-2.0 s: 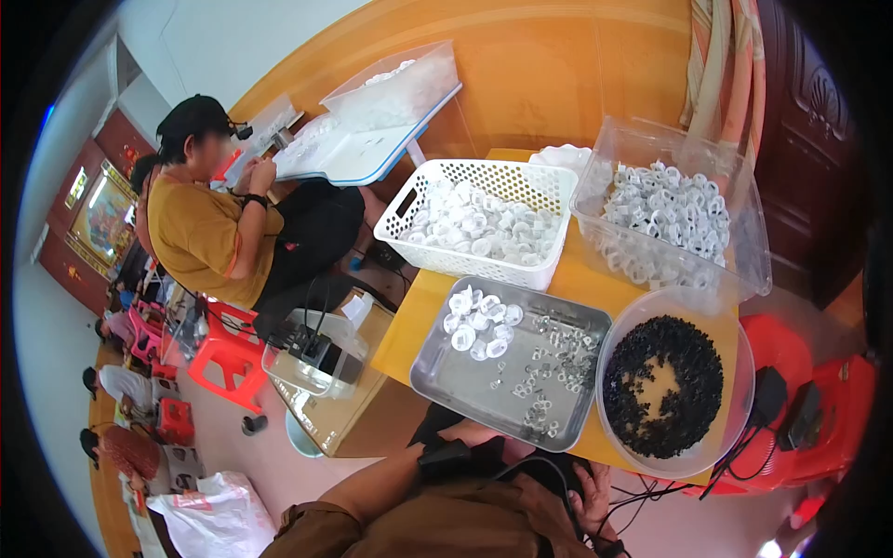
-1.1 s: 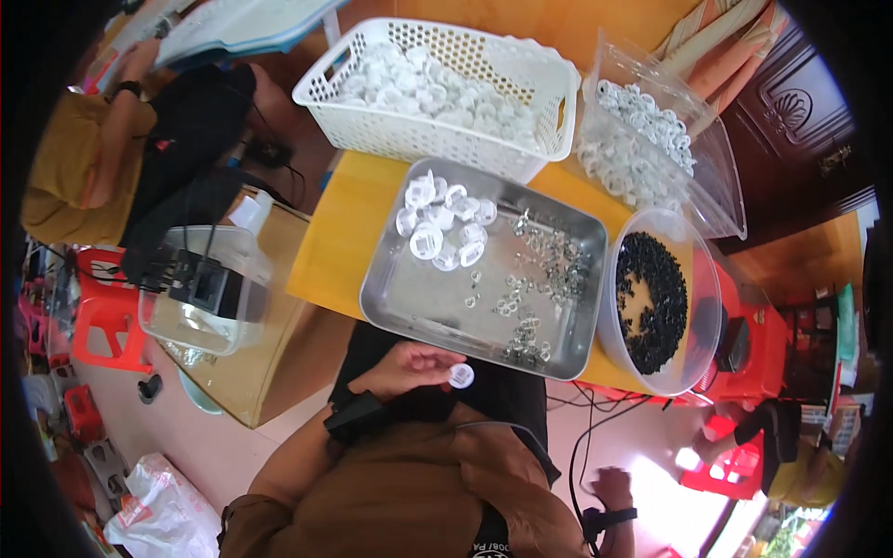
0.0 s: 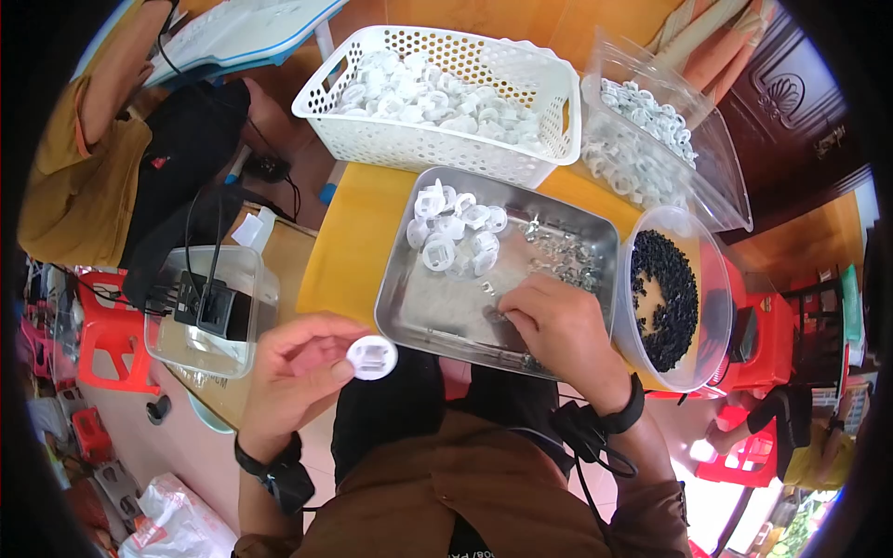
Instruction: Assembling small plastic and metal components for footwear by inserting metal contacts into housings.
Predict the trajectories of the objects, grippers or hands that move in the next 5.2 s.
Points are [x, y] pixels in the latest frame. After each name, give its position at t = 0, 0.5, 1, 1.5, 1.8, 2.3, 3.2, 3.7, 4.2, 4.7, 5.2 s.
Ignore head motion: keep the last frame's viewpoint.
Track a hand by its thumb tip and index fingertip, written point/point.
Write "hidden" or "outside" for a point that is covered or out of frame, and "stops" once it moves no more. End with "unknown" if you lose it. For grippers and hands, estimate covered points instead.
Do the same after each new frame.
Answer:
round white plastic housing: [371, 357] [507, 371] [517, 392] [517, 380] [508, 374] [505, 372] [492, 362] [484, 368] [486, 389] [489, 389] [496, 376]
small metal contact: [495, 311] [549, 384] [531, 393] [540, 378] [533, 378] [520, 378] [533, 372] [526, 379] [501, 391] [490, 393] [500, 381]
left hand: [355, 368]/[363, 324] [488, 365]/[504, 346] [501, 383]/[517, 372] [501, 386]/[513, 358] [492, 378]/[505, 351] [486, 366]/[507, 348] [481, 376]/[494, 335] [468, 365]/[486, 349] [470, 357]/[496, 363] [483, 363]/[500, 372] [490, 389]/[508, 350]
right hand: [518, 315]/[515, 313] [562, 379]/[569, 375] [542, 390]/[550, 387] [548, 385]/[556, 380] [577, 368]/[589, 364] [536, 378]/[541, 376] [548, 374]/[556, 370] [541, 381]/[547, 379] [515, 395]/[518, 392] [509, 387]/[510, 390] [514, 381]/[520, 377]

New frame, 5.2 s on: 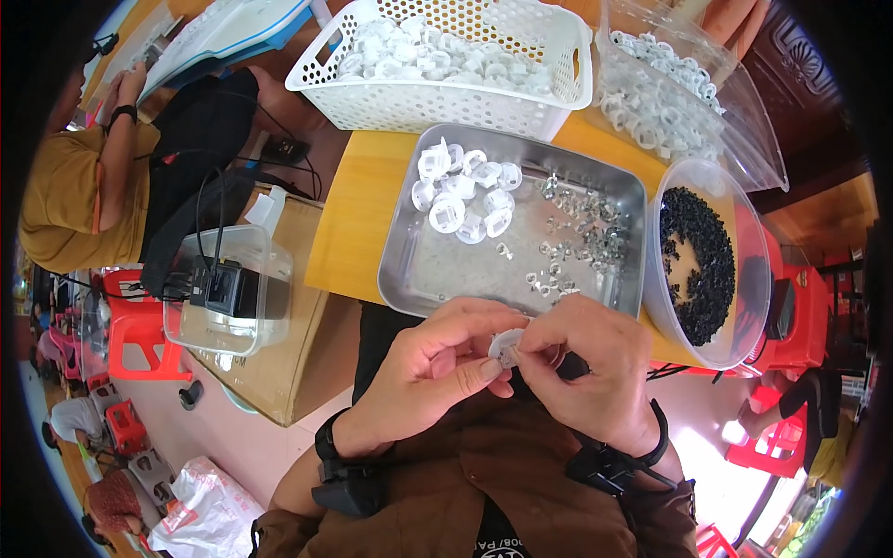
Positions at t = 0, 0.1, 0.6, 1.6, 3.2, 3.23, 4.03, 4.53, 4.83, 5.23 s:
round white plastic housing: [507, 347] [505, 347] [501, 349] [488, 332] [504, 358] [505, 359] [502, 355] [474, 342] stops
left hand: [500, 361]/[522, 318] [499, 366]/[521, 319] [496, 362]/[519, 324] [485, 352]/[492, 299] [500, 385]/[508, 332] [498, 386]/[506, 335] [497, 385]/[505, 330] [471, 362]/[468, 309] [464, 357]/[470, 305] [457, 359]/[469, 310]
right hand: [528, 353]/[533, 348] [530, 354]/[534, 349] [522, 344]/[517, 334] [531, 371]/[524, 339] [531, 374]/[521, 351] [531, 375]/[521, 352] [539, 381]/[525, 352] [575, 381]/[569, 334] [714, 303]/[714, 287] [687, 299]/[681, 290]

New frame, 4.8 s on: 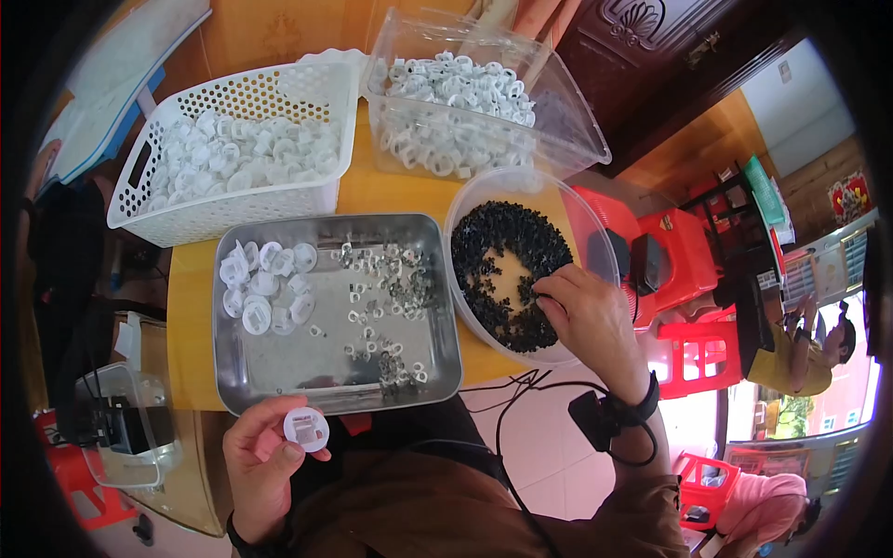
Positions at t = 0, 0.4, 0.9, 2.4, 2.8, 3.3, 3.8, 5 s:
tiny black plastic piece: hidden hidden [524, 300] hidden [344, 420] [330, 420] stops
left hand: [296, 449]/[295, 397] [290, 453]/[294, 403] [305, 457]/[300, 402] [311, 443]/[307, 396] [326, 434]/[322, 407] [326, 428]/[327, 412] [315, 428]/[315, 409] [319, 429]/[315, 410]
right hand: [549, 302]/[543, 288] [525, 305]/[515, 299] [534, 301]/[533, 291] [359, 424]/[345, 414] [357, 415]/[345, 406] [347, 416]/[335, 415] [340, 417]/[333, 405] [343, 417]/[336, 406]

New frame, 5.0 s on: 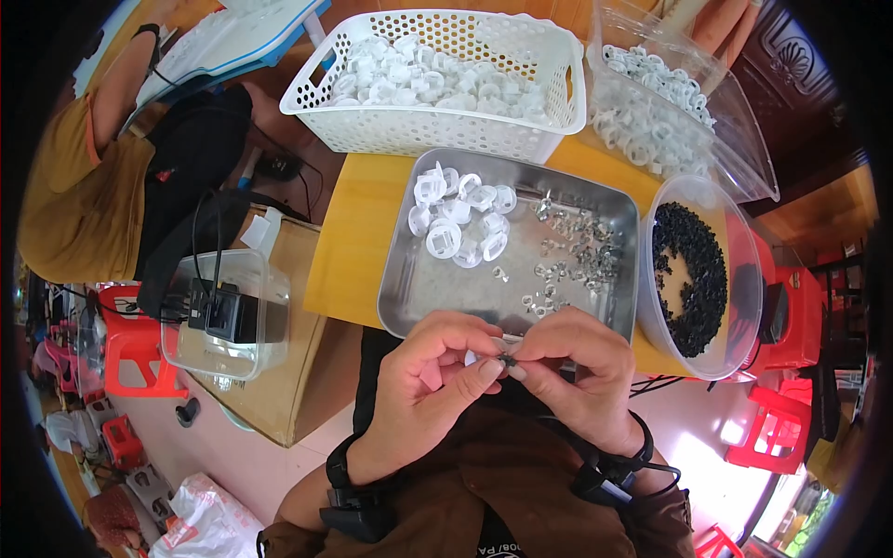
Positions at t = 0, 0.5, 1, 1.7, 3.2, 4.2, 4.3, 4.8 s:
round white plastic housing: [480, 354] [479, 362] [474, 365] [483, 357] [497, 377] [489, 348] [493, 347] [509, 364]
left hand: [494, 368]/[496, 347] [496, 374]/[503, 357] [497, 377]/[496, 365] [483, 383]/[478, 324] [501, 401]/[498, 356] [488, 373]/[486, 327] [492, 372]/[490, 332] [508, 378]/[511, 353]
right hand: [518, 363]/[522, 349] [515, 371]/[520, 363] [518, 371]/[520, 358] [533, 360]/[536, 347] [518, 368]/[521, 356] [531, 350]/[544, 320] [528, 350]/[544, 322] [505, 365]/[524, 351]

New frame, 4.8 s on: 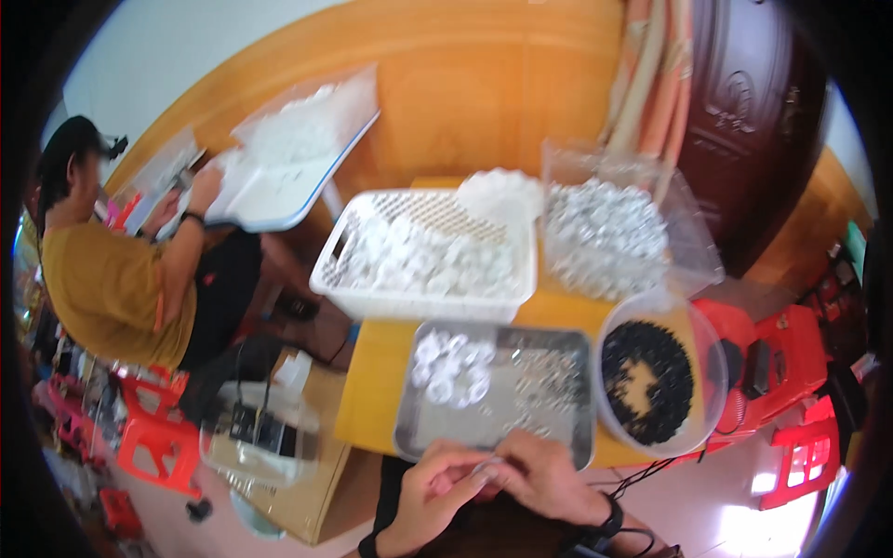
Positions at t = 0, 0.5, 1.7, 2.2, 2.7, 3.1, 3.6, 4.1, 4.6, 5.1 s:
left hand: [487, 479]/[487, 461] [471, 466]/[475, 452] [461, 481]/[464, 473] [476, 464]/[478, 441] [475, 475]/[478, 448] [479, 474]/[481, 453] [472, 477]/[476, 464] [473, 478]/[475, 465] [471, 481]/[472, 470] [470, 484]/[464, 469]
right hand: [485, 471]/[500, 461] [480, 462]/[499, 455] [468, 478]/[487, 477] [482, 452]/[497, 449] [489, 460]/[498, 453] [491, 460]/[496, 450] [487, 466]/[493, 457] [491, 469]/[494, 464] stops

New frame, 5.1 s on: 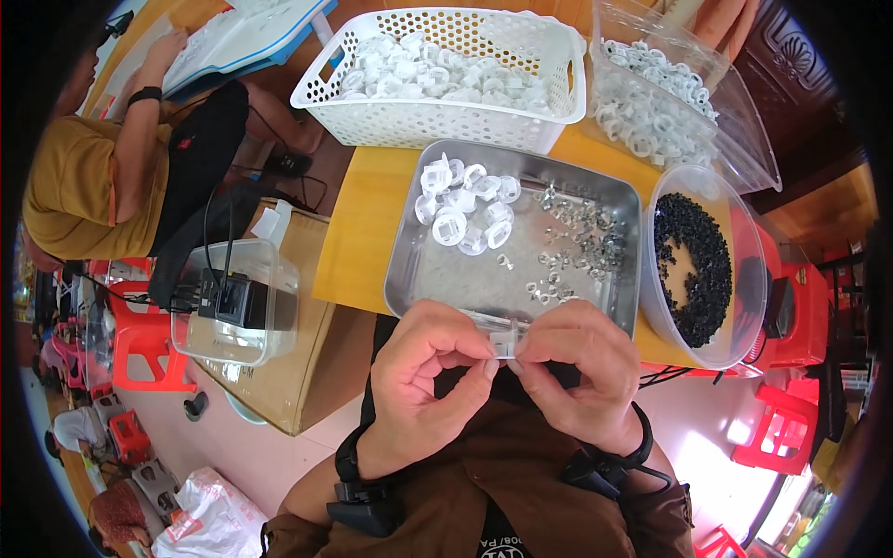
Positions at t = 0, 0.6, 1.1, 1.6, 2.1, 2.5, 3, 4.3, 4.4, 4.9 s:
round white plastic housing: [504, 347] [506, 351] [504, 357] [504, 338] [495, 347] [517, 362] hidden hidden hidden hidden
round white plastic housing: [497, 234] [497, 234] [497, 234] [497, 234] [497, 234] [497, 234] [497, 234] [432, 314] [434, 317] [418, 343]
left hand: [489, 366]/[485, 344] [491, 370]/[488, 351] [489, 371]/[484, 358] [489, 367]/[485, 354] [484, 357]/[483, 348] [422, 326]/[417, 295] [385, 298]/[384, 291] [439, 335]/[443, 290] [430, 328]/[433, 284] [401, 344]/[429, 322]
right hand: [518, 355]/[527, 349] [514, 362]/[528, 351] [514, 368]/[531, 358] [522, 351]/[531, 344] [499, 364]/[512, 348] [546, 367]/[555, 352] [615, 240]/[604, 212] [583, 310]/[576, 294] [587, 297]/[581, 280] [529, 293]/[523, 289]

